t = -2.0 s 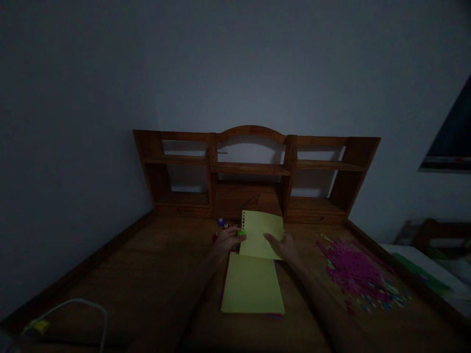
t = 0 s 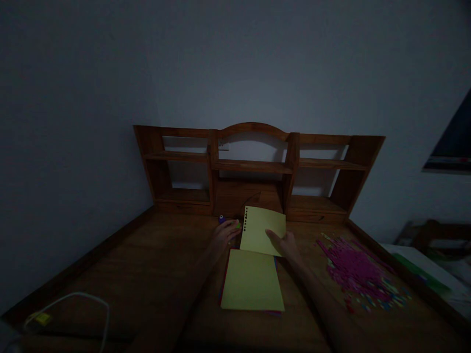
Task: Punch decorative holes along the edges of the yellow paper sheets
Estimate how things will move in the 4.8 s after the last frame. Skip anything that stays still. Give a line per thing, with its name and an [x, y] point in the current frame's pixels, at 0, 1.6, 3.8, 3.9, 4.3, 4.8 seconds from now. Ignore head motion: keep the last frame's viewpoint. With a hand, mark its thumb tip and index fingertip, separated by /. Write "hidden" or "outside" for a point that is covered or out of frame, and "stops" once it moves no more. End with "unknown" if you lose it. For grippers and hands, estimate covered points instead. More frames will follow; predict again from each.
left hand: [237, 224]/[236, 222] [228, 215]/[240, 224] [240, 223]/[238, 224] [241, 224]/[239, 224] [242, 226]/[240, 225] [244, 228]/[244, 226]

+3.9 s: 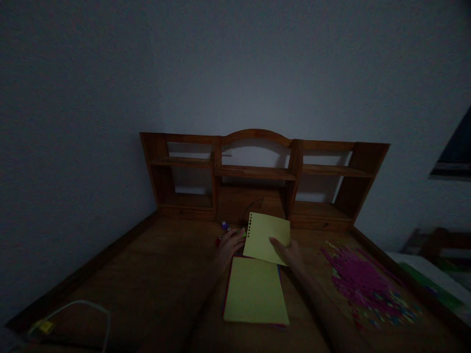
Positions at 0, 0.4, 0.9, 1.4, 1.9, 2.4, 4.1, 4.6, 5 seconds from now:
left hand: [244, 230]/[241, 231] [245, 233]/[243, 232] [247, 235]/[247, 233] [246, 234]/[247, 232] [249, 237]/[249, 235] [251, 238]/[252, 234] [251, 243]/[249, 236] stops

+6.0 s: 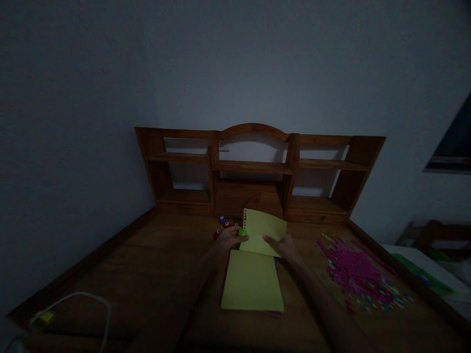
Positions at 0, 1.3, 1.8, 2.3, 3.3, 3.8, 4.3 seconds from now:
small green craft punch: [243, 232] [243, 232] [243, 233] [242, 232] [240, 229] [231, 225] [227, 224]
left hand: [249, 238]/[246, 232] [249, 237]/[246, 232] [249, 237]/[246, 232] [249, 237]/[245, 232] [246, 232]/[244, 228] [232, 220]/[234, 222] [226, 219]/[233, 223]

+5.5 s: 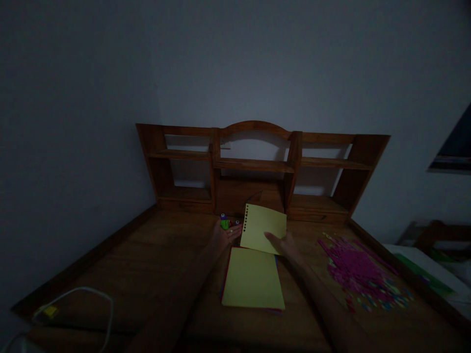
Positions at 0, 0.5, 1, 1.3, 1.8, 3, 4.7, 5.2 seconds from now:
yellow paper sheet with punched edge: [263, 229] [264, 230] [263, 230] [263, 230] [265, 229] [266, 227] [271, 223] [279, 220]
small green craft punch: [224, 224] [226, 223] [230, 223] [230, 224] [233, 227] [229, 223] [241, 225] [231, 225]
left hand: [224, 218]/[231, 222] [225, 216]/[234, 220] [228, 215]/[236, 221] [229, 215]/[237, 222] [234, 216]/[239, 225] [226, 213]/[234, 226] [245, 223]/[244, 227] [231, 214]/[235, 229]

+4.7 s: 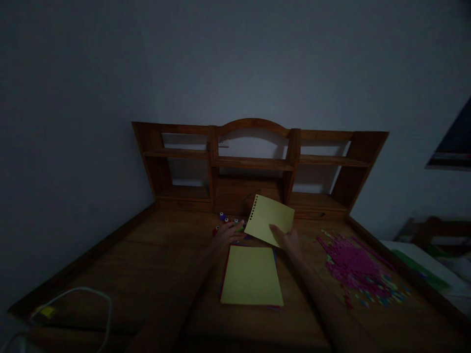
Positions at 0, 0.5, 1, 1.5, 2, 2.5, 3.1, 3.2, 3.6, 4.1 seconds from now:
yellow paper sheet with punched edge: [269, 221] [278, 218] [287, 215] [284, 215] [282, 216] [281, 216] stops
small green craft punch: [240, 224] [230, 223] [228, 225] [224, 219] [226, 219] [227, 219] [229, 219] [228, 218] [223, 217] [224, 217]
left hand: [244, 222]/[243, 225] [230, 213]/[233, 227] [226, 215]/[230, 228] [234, 214]/[230, 217] [235, 219]/[231, 216] [235, 219]/[231, 215] [236, 221]/[231, 215] [236, 222]/[231, 215] [230, 217]/[226, 213] [230, 219]/[225, 213]

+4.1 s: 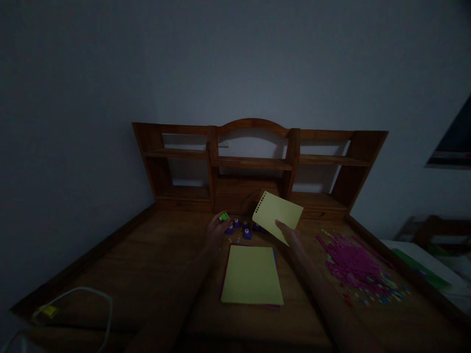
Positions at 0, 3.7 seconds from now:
small green craft punch: [224, 217] [239, 226]
left hand: [230, 219]/[225, 213] [245, 232]/[241, 222]

